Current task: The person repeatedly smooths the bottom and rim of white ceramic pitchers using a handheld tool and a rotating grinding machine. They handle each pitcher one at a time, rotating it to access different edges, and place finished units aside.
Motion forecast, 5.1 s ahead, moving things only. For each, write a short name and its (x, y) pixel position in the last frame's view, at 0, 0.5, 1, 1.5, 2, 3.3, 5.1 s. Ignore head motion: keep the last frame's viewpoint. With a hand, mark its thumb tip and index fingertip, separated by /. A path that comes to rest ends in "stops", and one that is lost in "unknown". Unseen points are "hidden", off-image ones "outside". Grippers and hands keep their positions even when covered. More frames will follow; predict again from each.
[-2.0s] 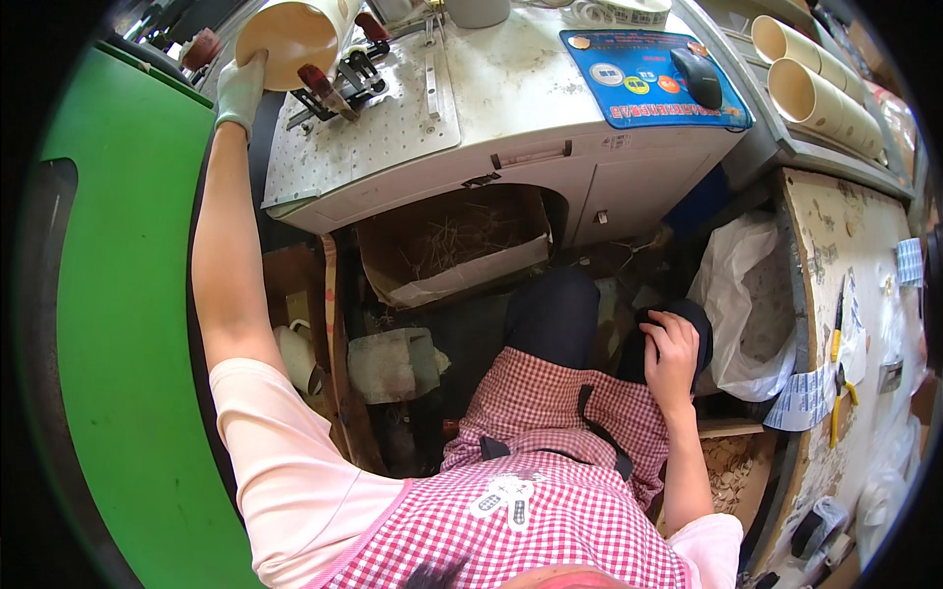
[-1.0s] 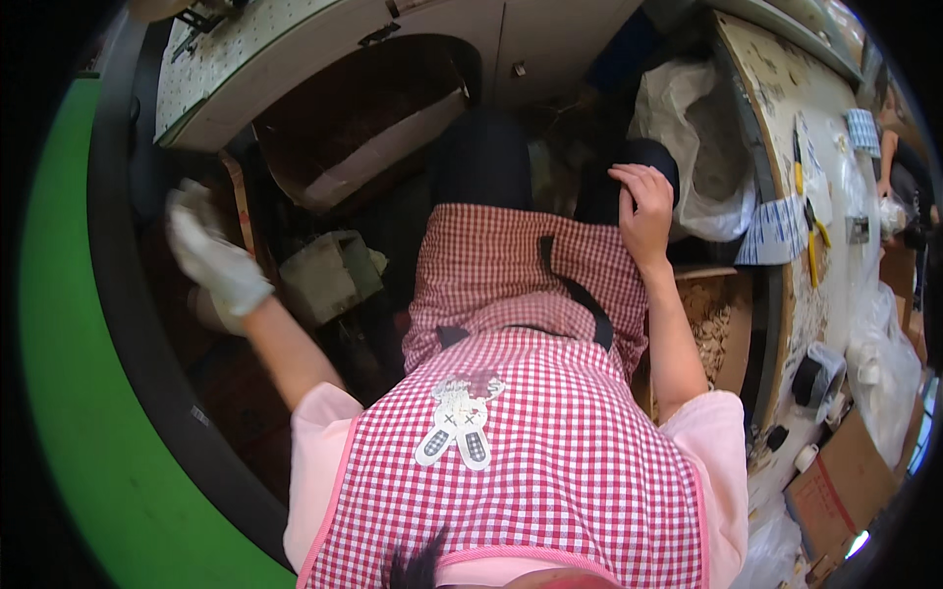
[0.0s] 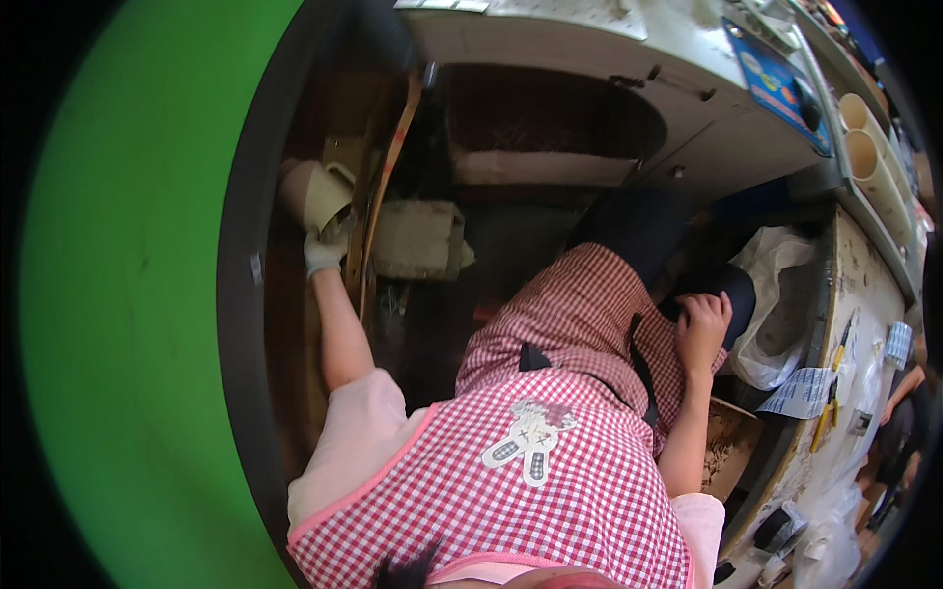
cream pitcher with handle: (317, 194) (574, 242) (708, 323) (631, 281) (631, 267) (557, 214) (651, 245)
yellow-handled trimming knife: (841, 346) (841, 346) (841, 346) (841, 346) (775, 326) (644, 328) (841, 360)
left hand: (307, 223)/(321, 212) (483, 244)/(491, 227) (686, 320)/(713, 252) (621, 242)/(594, 225) (614, 322)/(623, 278) (536, 232)/(539, 214) (625, 249)/(616, 188)
right hand: (690, 308)/(685, 299) (697, 296)/(701, 221) (732, 327)/(732, 258) (836, 361)/(841, 359) (786, 316)/(772, 303) (658, 301)/(637, 330) (779, 320)/(779, 325)

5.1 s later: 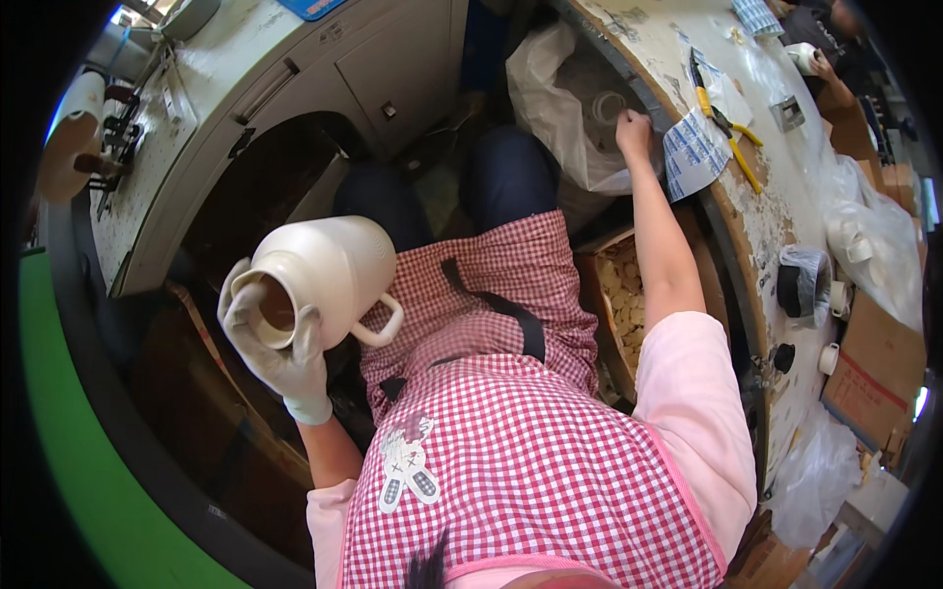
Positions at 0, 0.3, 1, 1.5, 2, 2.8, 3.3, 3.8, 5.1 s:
cream pitcher with handle: (71, 140) (71, 140) (71, 140) (71, 140) (71, 140) (77, 129) outside outside hidden
cream pitcher with handle: (321, 280) (330, 289) (353, 283) (370, 271) (420, 199) (447, 251) (474, 242) (478, 241) (447, 225)
translucent sealing ring: (609, 109) (580, 139) (462, 221) hidden hidden hidden hidden hidden hidden
left hand: (315, 303)/(254, 285) (354, 324)/(248, 278) (418, 320)/(286, 255) (435, 321)/(347, 247) (297, 264)/(313, 246) (412, 294)/(435, 249) (412, 300)/(438, 256) (420, 297)/(444, 259) (401, 287)/(415, 255)
right hand: (616, 108)/(622, 111) (587, 143)/(576, 144) (476, 275)/(447, 228) (414, 321)/(382, 296) (523, 142)/(510, 156) (92, 95)/(106, 80) outside outside (644, 267)/(649, 260)

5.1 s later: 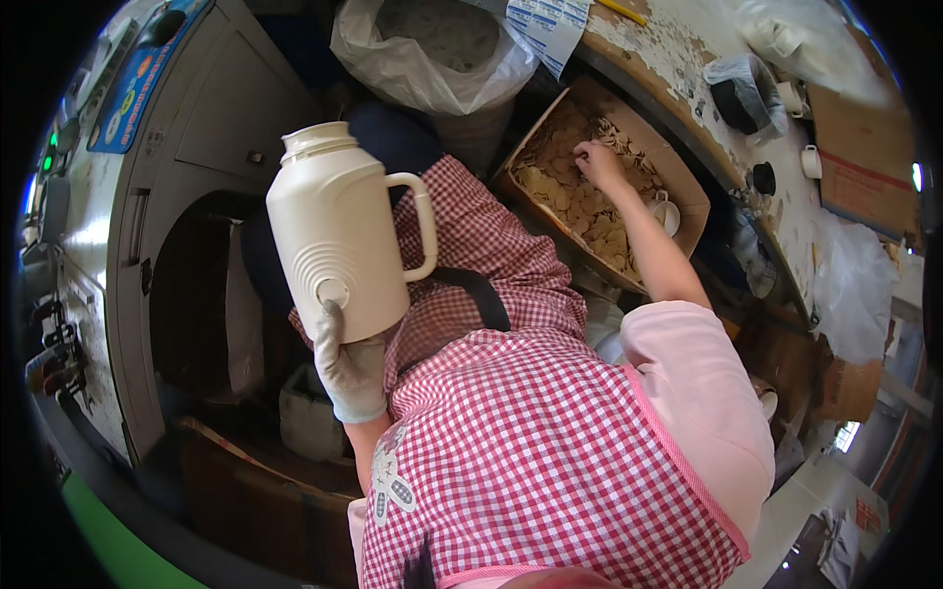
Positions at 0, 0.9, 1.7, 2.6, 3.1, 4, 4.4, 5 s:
cream pitcher with handle: (336, 236) (318, 246) (318, 253) (311, 246) (302, 237) (284, 256) (297, 240) (332, 236)
yellow-handled trimming knife: outside outside outside outside outside hidden hidden (395, 163)
small tan disc: hidden (360, 267) (358, 273) (316, 288) (293, 275) (297, 253) (306, 230) (319, 309)
left hand: (325, 318)/(327, 279) (339, 292)/(336, 265) (342, 288)/(323, 270) (327, 297)/(312, 274) (293, 287)/(288, 260) (286, 290)/(301, 263) (319, 254)/(331, 243) (307, 320)/(304, 289)
right hand: (576, 157)/(578, 148) (361, 256)/(368, 252) (341, 268)/(360, 233) (335, 281)/(366, 239) outside (361, 250)/(306, 252) (381, 235)/(318, 230) (352, 125)/(339, 109)

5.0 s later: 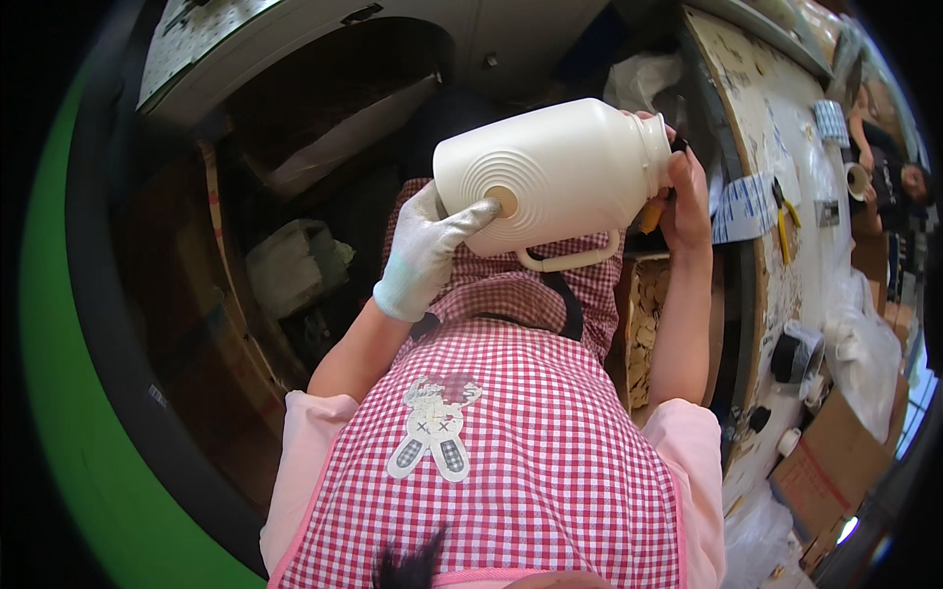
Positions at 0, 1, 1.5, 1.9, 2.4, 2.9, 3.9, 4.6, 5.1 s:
cream pitcher with handle: hidden hidden hidden hidden hidden hidden (127, 334) (154, 318) (446, 210)
yellow-handled trimming knife: (660, 194) (757, 120) (764, 143) stops
right hand: (678, 153)/(642, 123) (754, 127)/(757, 118) (599, 147)/(593, 132) (586, 151)/(581, 138) (637, 201)/(632, 190) (620, 184)/(614, 173) (623, 185)/(621, 176) (609, 179)/(606, 171) (554, 191)/(521, 87)

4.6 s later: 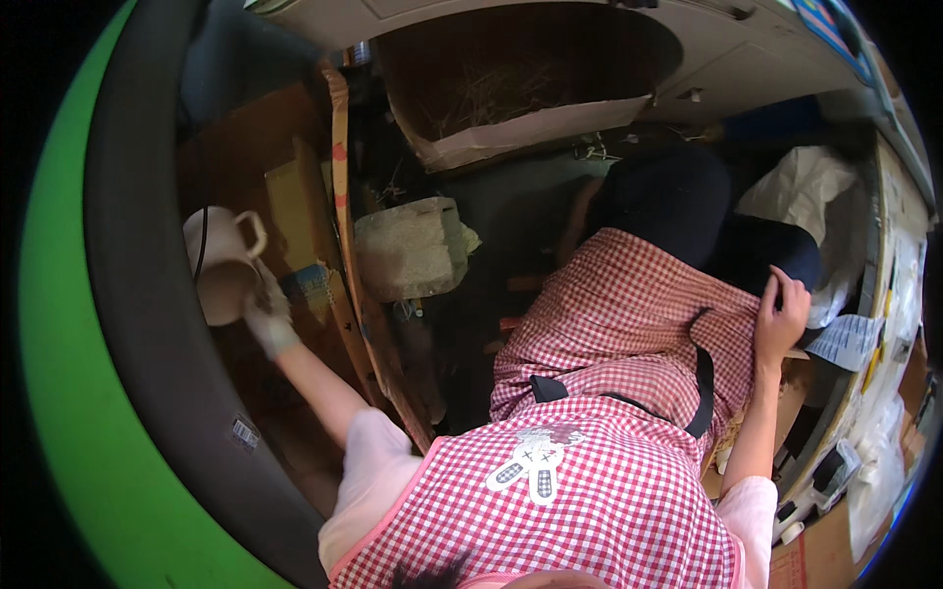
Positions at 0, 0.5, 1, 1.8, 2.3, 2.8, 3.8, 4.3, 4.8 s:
cream pitcher with handle: (221, 265) (662, 291) (739, 345) (667, 262) (668, 275) (630, 280) (496, 106) (640, 254) (640, 258)
yellow-handled trimming knife: (892, 284) (892, 284) (892, 284) (853, 265) (723, 293) (703, 382) (908, 207) (901, 265) (901, 265)
left hand: (239, 288)/(240, 273) (578, 311)/(595, 296) (718, 387)/(765, 285) (668, 361)/(658, 311) (687, 356)/(697, 330) (665, 341)/(667, 338) (521, 141)/(435, 178) (632, 242)/(578, 223) (598, 233)/(555, 244)
right hand: (776, 278)/(775, 268) (797, 364)/(795, 212) (768, 347)/(790, 279) (858, 264)/(840, 242) (724, 310)/(734, 305) (684, 348)/(686, 390) (894, 196)/(900, 194) unknown

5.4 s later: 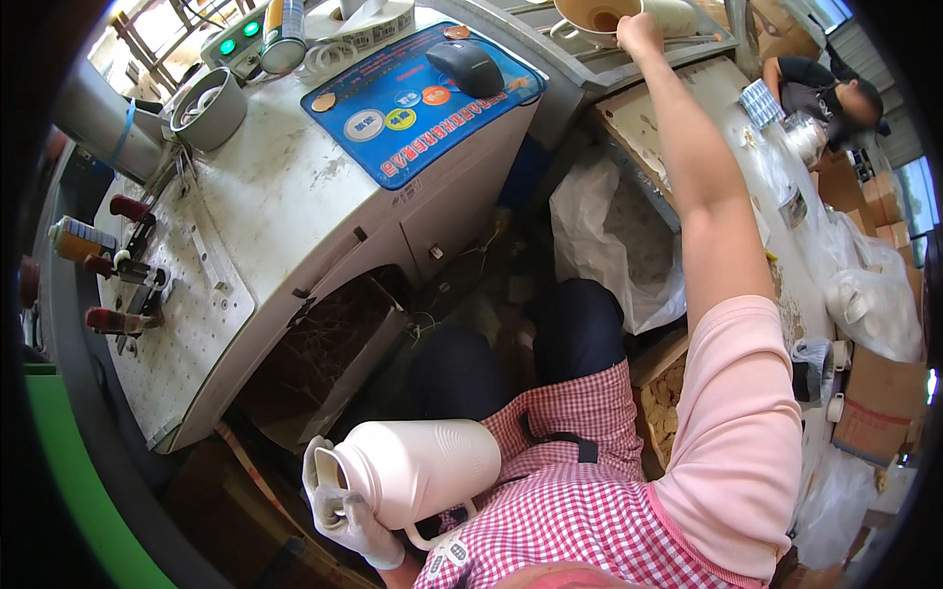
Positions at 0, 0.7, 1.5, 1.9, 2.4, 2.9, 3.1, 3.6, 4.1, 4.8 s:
cream pitcher with handle: (413, 471) (424, 464) (433, 497) (459, 505) (458, 504) (549, 469) (529, 434) (462, 391) (526, 393) (515, 399)
small tan disc: hidden hidden hidden hidden hidden hidden hidden hidden (566, 421) (532, 432)
left hand: (350, 491)/(360, 490) (393, 524)/(372, 491) (475, 505)/(340, 493) (512, 503)/(458, 503) (522, 510)/(467, 503) (381, 505)/(408, 486) (440, 478)/(413, 448) (441, 464)/(446, 431) (524, 448)/(515, 414) (525, 444)/(514, 416)
right hand: (620, 19)/(616, 34) (588, 66)/(593, 72) (620, 302)/(616, 282) (507, 514)/(481, 511) (508, 519)/(495, 507) (589, 417)/(573, 407) (617, 417)/(603, 397) (652, 384)/(657, 377) (588, 415)/(577, 406) (542, 433)/(548, 434)

